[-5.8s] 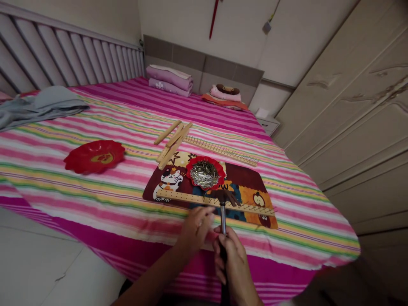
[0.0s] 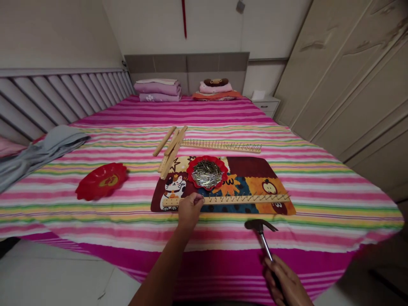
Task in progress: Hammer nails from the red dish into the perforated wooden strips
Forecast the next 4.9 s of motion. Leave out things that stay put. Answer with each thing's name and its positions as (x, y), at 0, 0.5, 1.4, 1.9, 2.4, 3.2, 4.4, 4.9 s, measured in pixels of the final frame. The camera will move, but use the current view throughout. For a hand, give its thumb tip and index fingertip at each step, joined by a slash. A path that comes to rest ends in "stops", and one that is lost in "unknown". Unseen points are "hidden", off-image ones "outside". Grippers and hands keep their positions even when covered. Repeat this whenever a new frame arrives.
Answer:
claw hammer with black grip: (267, 250) (267, 250) (247, 239) (258, 243) (267, 246) (268, 247) hidden hidden
small metal nail: hidden hidden hidden hidden (191, 185) (196, 196) hidden hidden
left hand: (202, 200)/(203, 199) (202, 201)/(204, 202) (199, 182)/(200, 183) (199, 178)/(200, 181) (194, 187)/(192, 186) (196, 195)/(197, 195) (192, 185)/(195, 184) (195, 177)/(196, 179)
right hand: (267, 256)/(263, 258) (266, 256)/(264, 259) (252, 247)/(251, 254) unknown

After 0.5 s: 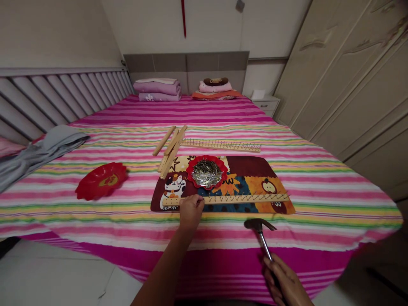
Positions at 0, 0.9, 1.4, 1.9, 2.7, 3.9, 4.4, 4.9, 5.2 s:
claw hammer with black grip: (266, 249) (247, 238) (257, 242) (267, 245) (267, 246) hidden hidden (267, 243) (267, 244)
small metal nail: hidden hidden hidden (191, 185) (196, 195) hidden hidden hidden hidden
small metal nail: hidden hidden hidden hidden hidden hidden hidden (191, 181) (186, 191)
left hand: (202, 200)/(204, 202) (199, 181)/(200, 183) (199, 178)/(200, 181) (194, 186)/(192, 185) (196, 194)/(197, 195) (192, 185)/(195, 184) (195, 177)/(196, 179) (193, 180)/(191, 179) (187, 190)/(187, 187)
right hand: (265, 255)/(263, 259) (252, 247)/(251, 253) unknown

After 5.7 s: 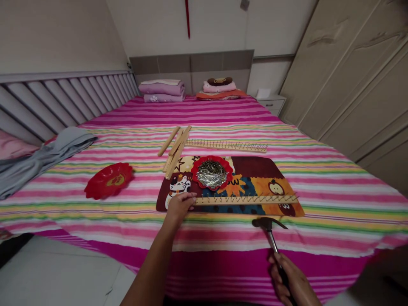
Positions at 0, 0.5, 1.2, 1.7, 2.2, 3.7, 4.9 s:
claw hammer with black grip: (275, 249) (275, 249) (250, 234) (261, 239) (271, 244) (257, 238) hidden
left hand: (198, 198)/(196, 196) (202, 198)/(201, 200) (201, 202)/(203, 203) (198, 189)/(201, 188) (208, 181)/(210, 182) (194, 198)/(197, 200) (209, 181)/(211, 184)
right hand: (276, 250)/(270, 259) (276, 250)/(271, 259) (247, 235)/(245, 247) unknown

